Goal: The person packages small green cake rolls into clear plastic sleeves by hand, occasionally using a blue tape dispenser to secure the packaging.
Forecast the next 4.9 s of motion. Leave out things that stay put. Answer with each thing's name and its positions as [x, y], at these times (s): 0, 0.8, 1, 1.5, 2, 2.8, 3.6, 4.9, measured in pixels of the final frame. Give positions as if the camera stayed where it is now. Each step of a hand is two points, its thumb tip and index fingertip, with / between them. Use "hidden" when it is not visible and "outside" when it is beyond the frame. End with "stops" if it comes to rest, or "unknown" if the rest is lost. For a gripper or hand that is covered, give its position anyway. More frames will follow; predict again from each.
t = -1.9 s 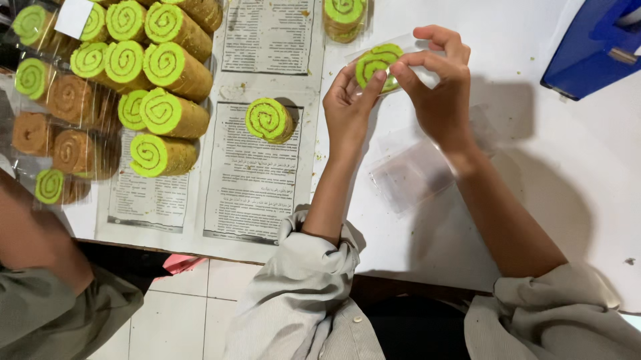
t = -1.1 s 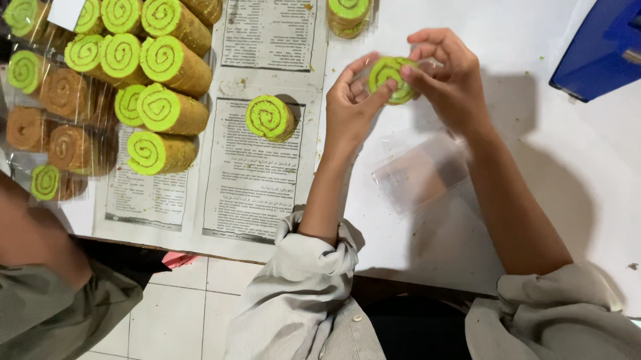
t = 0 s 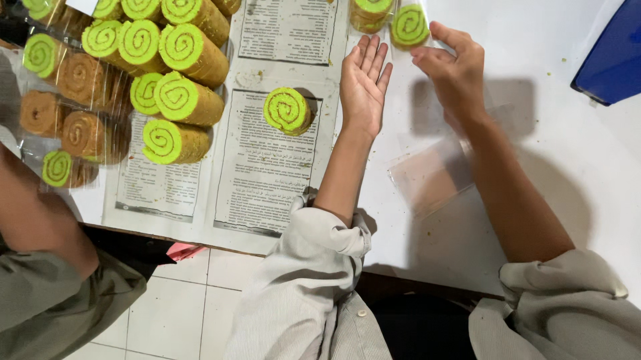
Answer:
green cake roll slice: [285, 108] [285, 108] [285, 108] [285, 108] [285, 108] [285, 108] [292, 103] [404, 86]
clear plastic sleeve: hidden hidden hidden [440, 95] [432, 71] [309, 80] [215, 141] [398, 91]
left hand: [356, 51]/[366, 35] [369, 52]/[377, 36] [369, 61]/[374, 44] [384, 66]/[386, 54] [400, 71]/[404, 65] [287, 76]/[285, 47] [197, 143]/[187, 117] [385, 71]/[400, 49]
right hand: [414, 54]/[430, 26] [424, 136]/[418, 124] [442, 163]/[427, 138] [452, 100]/[467, 92] [449, 87]/[468, 51] [363, 90]/[361, 77] [273, 127]/[259, 95] [404, 115]/[408, 39]

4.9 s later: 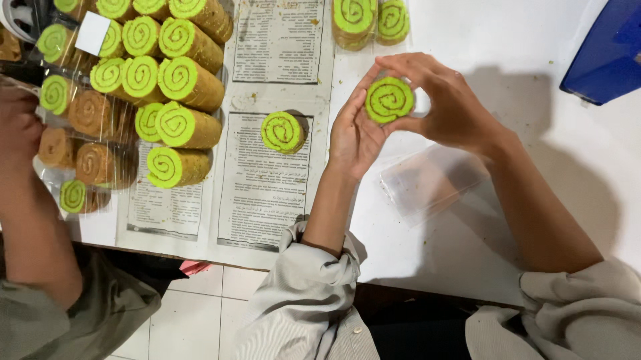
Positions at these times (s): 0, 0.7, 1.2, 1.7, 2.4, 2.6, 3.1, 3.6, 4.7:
green cake roll slice: [389, 100] [386, 106] [379, 99] [377, 93] [373, 85] [374, 79] [373, 80] [364, 81] [382, 86]
clear plastic sleeve: [381, 106] [385, 108] [380, 103] [373, 91] [373, 89] [375, 84] [375, 82] [366, 81] [381, 86]
left hand: [365, 89]/[379, 66] [365, 95]/[375, 72] [355, 92]/[363, 67] [371, 99]/[349, 56] [369, 91]/[361, 64] [369, 87]/[359, 60] [372, 88]/[360, 61] [362, 87]/[364, 75] [380, 95]/[381, 71]
right hand: [384, 130]/[379, 61] [403, 93]/[402, 93] [409, 97]/[395, 90] [381, 121]/[398, 68] [381, 104]/[401, 66] [382, 102]/[403, 63] [378, 104]/[400, 64] [393, 97]/[392, 68] [388, 90]/[392, 85]

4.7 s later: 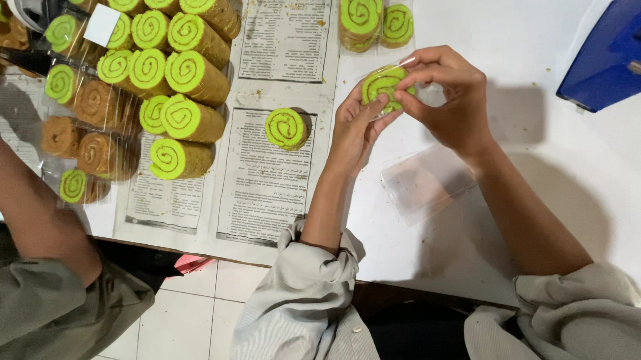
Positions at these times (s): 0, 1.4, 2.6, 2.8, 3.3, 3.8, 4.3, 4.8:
green cake roll slice: [387, 89] [371, 86] [371, 83] [375, 84] [379, 84] [373, 78] stops
clear plastic sleeve: [388, 87] [374, 83] [369, 86] [372, 86] [378, 84] [374, 78] stops
left hand: [386, 96]/[387, 73] [373, 87]/[376, 75] [375, 86]/[377, 77] [368, 88]/[375, 83] [376, 90]/[379, 79] [367, 82]/[367, 71] [366, 79]/[362, 63] [371, 82]/[368, 63]
right hand: [394, 91]/[399, 86] [396, 89]/[391, 78] [385, 94]/[367, 79] [388, 92]/[370, 75] [393, 86]/[374, 69] [399, 76]/[392, 55] [393, 81]/[385, 63] [381, 97]/[368, 84]

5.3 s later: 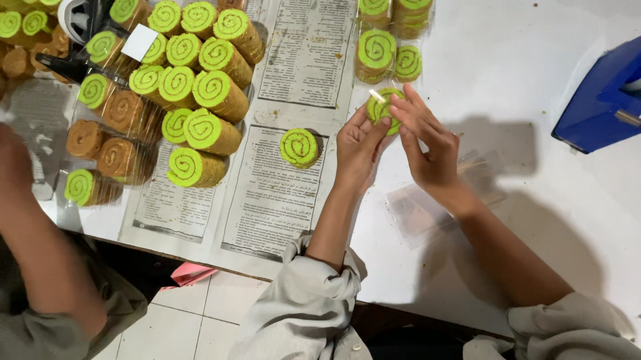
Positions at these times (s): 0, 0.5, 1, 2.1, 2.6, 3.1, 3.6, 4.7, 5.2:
green cake roll slice: [387, 109] [386, 110] [392, 113] [419, 121] [420, 121] [416, 121] [422, 129] [484, 120] [522, 127]
clear plastic sleeve: [387, 107] [386, 110] [395, 116] [419, 119] [420, 118] [416, 119] [422, 129] [488, 120] [524, 125]
left hand: [390, 118]/[381, 95] [391, 122]/[381, 96] [388, 117]/[387, 103] [416, 127]/[409, 106] [406, 122]/[410, 108] [408, 122]/[404, 107] [406, 116]/[409, 117] [485, 122]/[476, 114] [522, 128]/[514, 127]
right hand: [400, 124]/[390, 109] [396, 130]/[382, 122] [415, 113]/[409, 101] [423, 124]/[436, 112] [424, 125]/[432, 112] [423, 124]/[430, 110] [421, 134]/[455, 93] [546, 116]/[561, 104] [635, 108]/[626, 125]

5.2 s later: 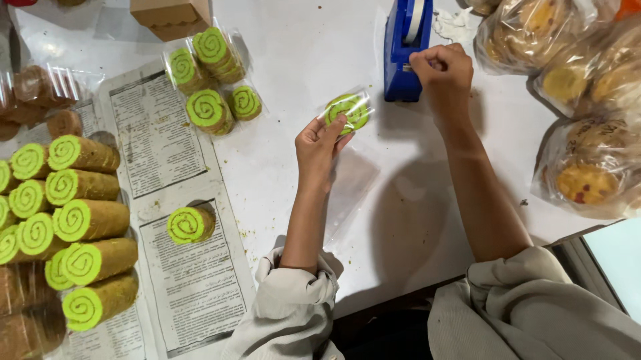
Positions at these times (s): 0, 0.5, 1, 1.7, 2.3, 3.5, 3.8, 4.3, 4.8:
green cake roll slice: [347, 113] [336, 115] [285, 125] [275, 129] [288, 140] [239, 97] stops
clear plastic sleeve: [348, 111] [338, 114] [284, 123] [275, 126] [288, 140] [239, 98] stops
clear plastic sleeve: hidden hidden hidden hidden hidden hidden hidden [329, 202] [301, 180]
left hand: [343, 116]/[343, 116] [331, 120]/[332, 116] [277, 132]/[279, 125] [265, 142]/[260, 133] [279, 147]/[278, 138] [221, 155]/[229, 134] [210, 160]/[222, 134] [195, 168]/[208, 135] [195, 168]/[204, 137]
right hand: [416, 57]/[416, 73] [414, 80]/[417, 89] [299, 126]/[299, 128] [278, 132]/[282, 137] [283, 134]/[283, 113] [261, 125]/[261, 110] [305, 181]/[300, 165] [320, 191]/[311, 177] [307, 167]/[302, 160]

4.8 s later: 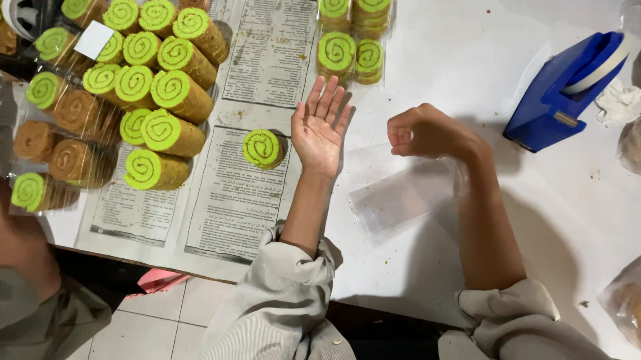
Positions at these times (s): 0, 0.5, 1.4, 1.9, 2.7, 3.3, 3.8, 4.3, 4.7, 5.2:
green cake roll slice: [261, 147] [261, 147] [261, 147] [261, 147] [261, 147] [260, 146] [264, 146] [320, 110] [368, 133] [356, 140]
clear plastic sleeve: [386, 165] [374, 138] [354, 102] [356, 103] [320, 137] [301, 158] [318, 152] [333, 146] [340, 150] [346, 149]
left hand: [300, 101]/[322, 78] [315, 102]/[319, 86] [341, 108]/[349, 99] [339, 107]/[349, 98] [308, 131]/[311, 114] [294, 138]/[293, 124] [279, 142]/[286, 126] [312, 137]/[321, 121] [327, 133]/[342, 117] [330, 132]/[346, 119]
right hand: [398, 156]/[396, 147] [394, 123]/[385, 120] [360, 108]/[361, 105] [360, 109]/[360, 105] [338, 124]/[342, 118] [264, 161]/[257, 122] [259, 172]/[247, 137] [315, 135]/[308, 94] [370, 155]/[352, 120] [360, 160]/[337, 123]

